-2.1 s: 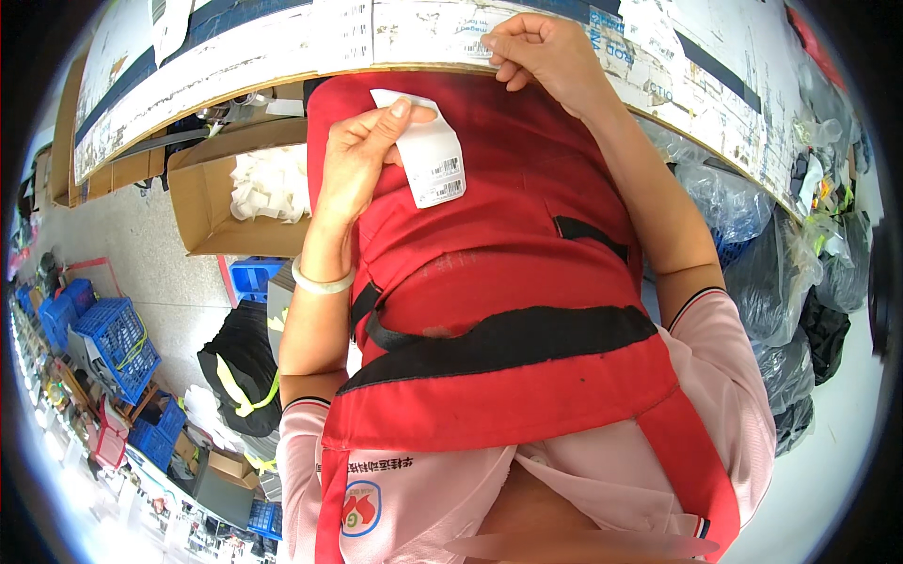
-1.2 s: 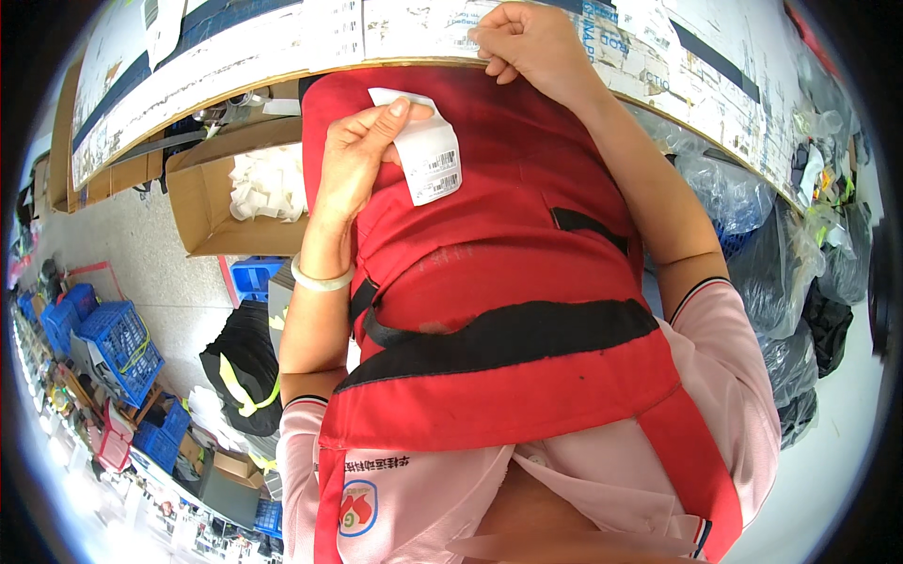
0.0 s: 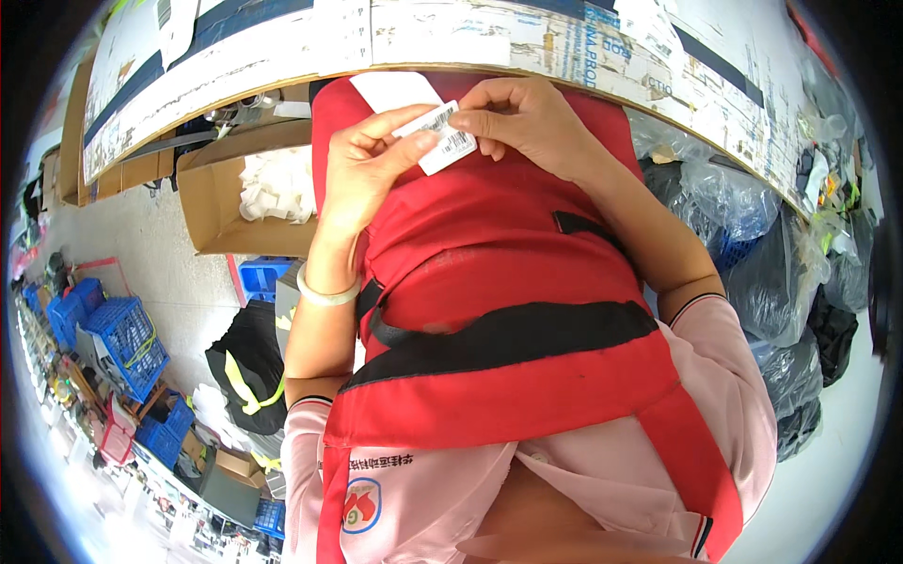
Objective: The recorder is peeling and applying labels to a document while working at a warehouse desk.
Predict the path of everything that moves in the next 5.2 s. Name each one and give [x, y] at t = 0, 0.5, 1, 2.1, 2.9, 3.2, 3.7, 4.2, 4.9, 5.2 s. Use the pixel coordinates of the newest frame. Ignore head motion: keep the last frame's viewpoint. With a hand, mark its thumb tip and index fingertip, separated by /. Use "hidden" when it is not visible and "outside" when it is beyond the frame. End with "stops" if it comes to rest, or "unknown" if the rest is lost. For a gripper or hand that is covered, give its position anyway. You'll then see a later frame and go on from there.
white label backing strip: [413, 116] [411, 119] [410, 134] [415, 136] [409, 120] [404, 115] [400, 116] [398, 132] [405, 135] [407, 137]
small barcode label: [435, 123] [432, 132] [472, 45] [465, 47] [653, 37] hidden hidden hidden hidden hidden
small barcode label: hidden hidden hidden hidden hidden [457, 143] [444, 139] [467, 45] stops
left hand: [428, 132]/[433, 107] [427, 137]/[431, 130] [386, 103]/[418, 119] [400, 109]/[424, 120] [423, 132]/[429, 112] [420, 129]/[430, 112] [429, 148]/[436, 143] [394, 118]/[417, 132] [407, 125]/[424, 135] [410, 127]/[425, 136]
right hand: [458, 129]/[459, 134] [460, 115]/[455, 109] [493, 36]/[492, 44] [481, 40]/[483, 50] [655, 52]/[670, 60] [485, 137]/[482, 137] [458, 118]/[455, 120] [488, 37]/[488, 47] [486, 37]/[485, 45] [481, 40]/[482, 48]

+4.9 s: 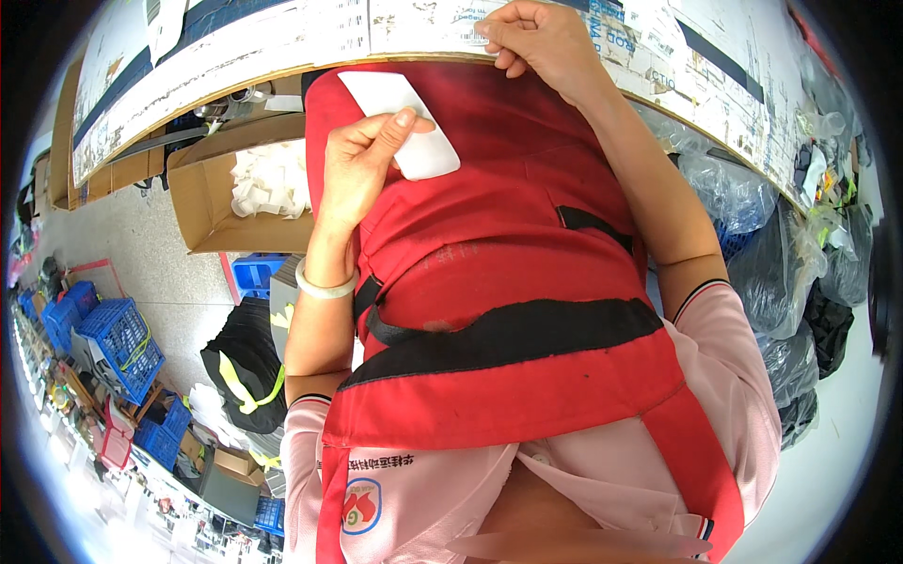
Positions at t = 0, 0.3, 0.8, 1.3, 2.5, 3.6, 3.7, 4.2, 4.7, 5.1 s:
white label backing strip: [406, 127] [408, 128] [308, 148] [256, 214] hidden hidden hidden hidden hidden hidden
white label backing strip: hidden [338, 10] [338, 10] [338, 10] [334, 3] [370, 149] [373, 155] [392, 161] [411, 151] [425, 141]
small barcode label: [470, 37] [465, 36] [637, 15] hidden hidden hidden hidden hidden hidden hidden
small barcode label: hidden hidden hidden hidden hidden hidden hidden hidden [423, 102] [473, 32]
left hand: [409, 116]/[426, 127] [411, 118]/[427, 128] [317, 143]/[318, 118] [248, 208]/[249, 206] [322, 21]/[300, 8] [371, 118]/[379, 105] [387, 116]/[395, 105] [405, 125]/[406, 108] [431, 114]/[430, 109] [416, 109]/[425, 102]
right hand: [491, 27]/[490, 35] [486, 30]/[486, 38] [658, 26]/[651, 27] [682, 40]/[686, 33] [478, 49]/[471, 40] [417, 84]/[411, 84] [421, 92]/[415, 94] [421, 133]/[406, 141] [453, 97]/[445, 104] [495, 29]/[492, 33]

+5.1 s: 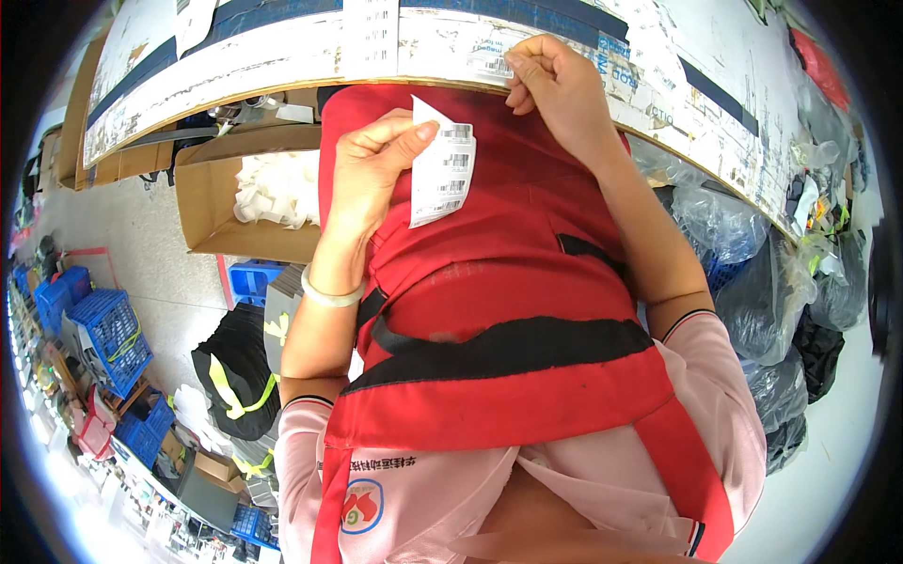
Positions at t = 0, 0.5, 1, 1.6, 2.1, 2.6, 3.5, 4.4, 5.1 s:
white label backing strip: [442, 164] [428, 161] [429, 163] [428, 162] [428, 163] [414, 166] [446, 169] [432, 168] [431, 168]
small barcode label: [490, 63] [487, 63] [482, 66] [479, 65] [478, 66] [607, 53] hidden hidden hidden
small barcode label: hidden hidden hidden hidden hidden hidden [448, 135] [480, 67] [476, 67]
left hand: [433, 132]/[441, 127] [414, 123]/[422, 124] [415, 122]/[423, 125] [416, 123]/[424, 126] [416, 124]/[425, 127] [400, 128]/[411, 124] [422, 124]/[433, 128] [404, 105]/[422, 115] [407, 106]/[422, 118]
right hand: [510, 62]/[507, 65] [509, 57]/[505, 59] [499, 57]/[502, 64] [500, 57]/[504, 65] [496, 60]/[501, 71] [627, 60]/[624, 65] [470, 140]/[468, 134] [503, 60]/[504, 73] [497, 61]/[501, 74]

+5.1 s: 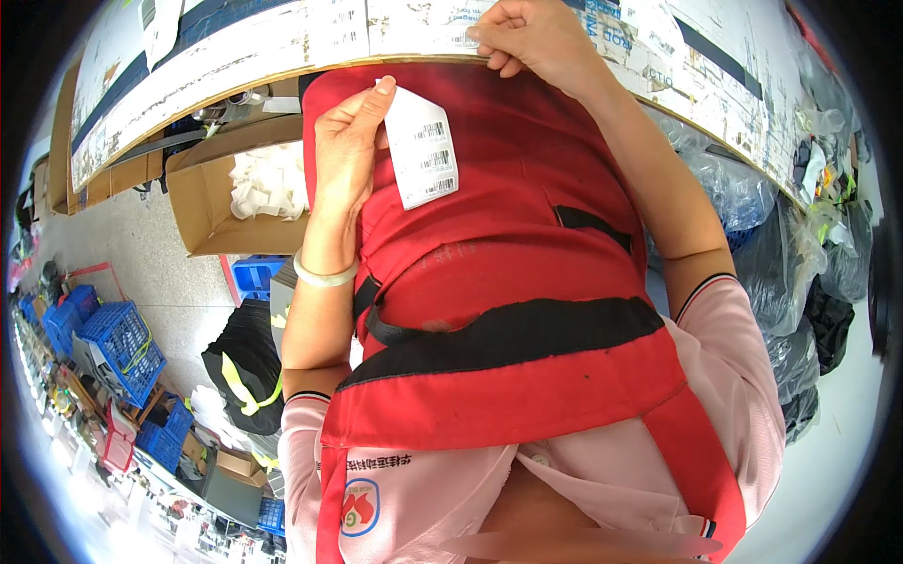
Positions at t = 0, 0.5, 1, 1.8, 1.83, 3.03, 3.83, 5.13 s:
white label backing strip: [420, 147] [407, 148] [418, 138] [416, 141] [420, 134] [442, 141] [424, 143] [417, 148]
small barcode label: [457, 38] [569, 9] [640, 15] hidden hidden hidden hidden hidden
small barcode label: hidden hidden hidden hidden hidden [434, 112] [466, 36] [654, 30]
left hand: [385, 85]/[403, 96] [367, 91]/[393, 91] [367, 86]/[395, 87] [366, 90]/[390, 84] [363, 87]/[387, 80] [442, 128]/[442, 115] [411, 96]/[427, 101] [407, 121]/[412, 97]
right hand: [478, 30]/[485, 43] [598, 19]/[594, 19] [624, 26]/[652, 36] [460, 142]/[457, 138] [455, 143]/[452, 140] [459, 97]/[459, 95] [484, 27]/[488, 38] [667, 35]/[666, 44]

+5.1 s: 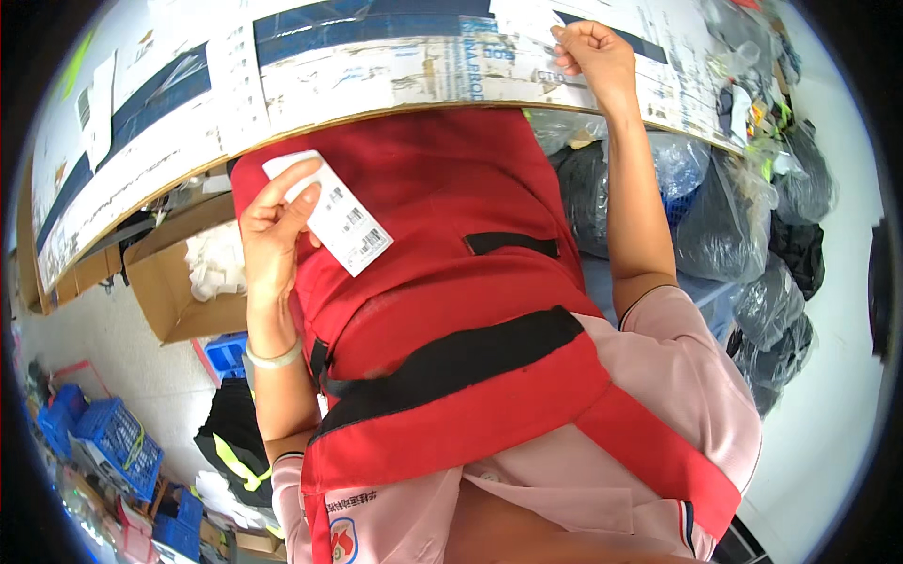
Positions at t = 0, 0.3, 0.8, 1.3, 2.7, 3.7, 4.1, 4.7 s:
white label backing strip: [332, 211] [341, 201] [328, 192] [332, 201] [337, 201] [338, 200] [310, 188] [315, 199]
small barcode label: hidden hidden [333, 181] [357, 96] [347, 100] hidden hidden hidden
small barcode label: hidden hidden hidden hidden hidden hidden [331, 194] [355, 94]
left hand: [316, 189]/[318, 165] [319, 183]/[329, 167] [337, 198]/[336, 172] [293, 173]/[331, 172] [316, 177]/[334, 174] [333, 205]/[332, 175] [335, 206]/[334, 182] [294, 182]/[330, 185]
right hand: [548, 32]/[550, 41] [544, 49]/[570, 54] [351, 182]/[357, 186] [371, 87]/[372, 92] [362, 86]/[368, 93] [496, 75]/[507, 77] [353, 189]/[357, 191] [370, 81]/[372, 89]

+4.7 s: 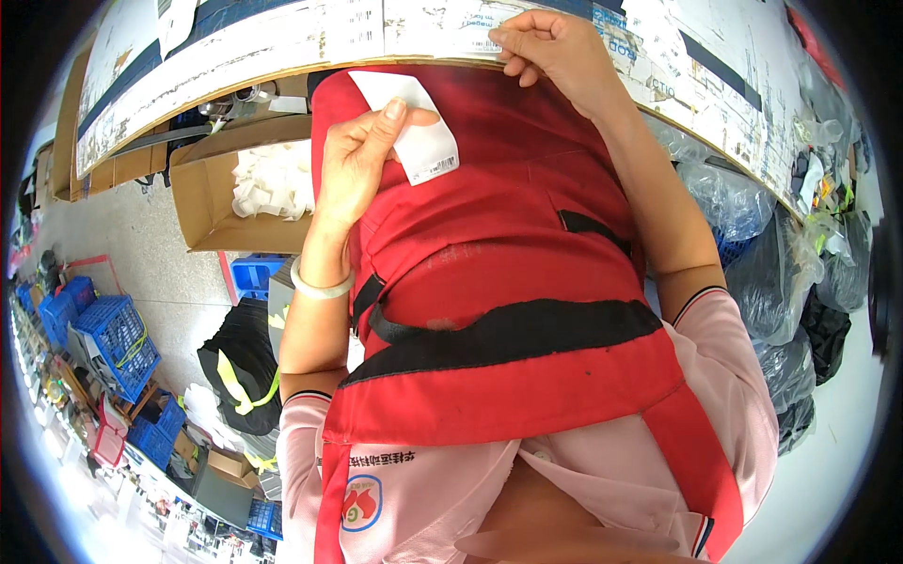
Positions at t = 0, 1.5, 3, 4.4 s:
white label backing strip: [415, 130] [422, 129] [413, 110] [420, 124]
small barcode label: hidden hidden [453, 132] [469, 42]
left hand: [399, 106]/[431, 121] [417, 114]/[436, 118] [439, 141]/[444, 135] [424, 117]/[441, 126]
right hand: [500, 33]/[497, 41] [495, 39]/[493, 46] [469, 110]/[464, 111] [492, 34]/[492, 42]

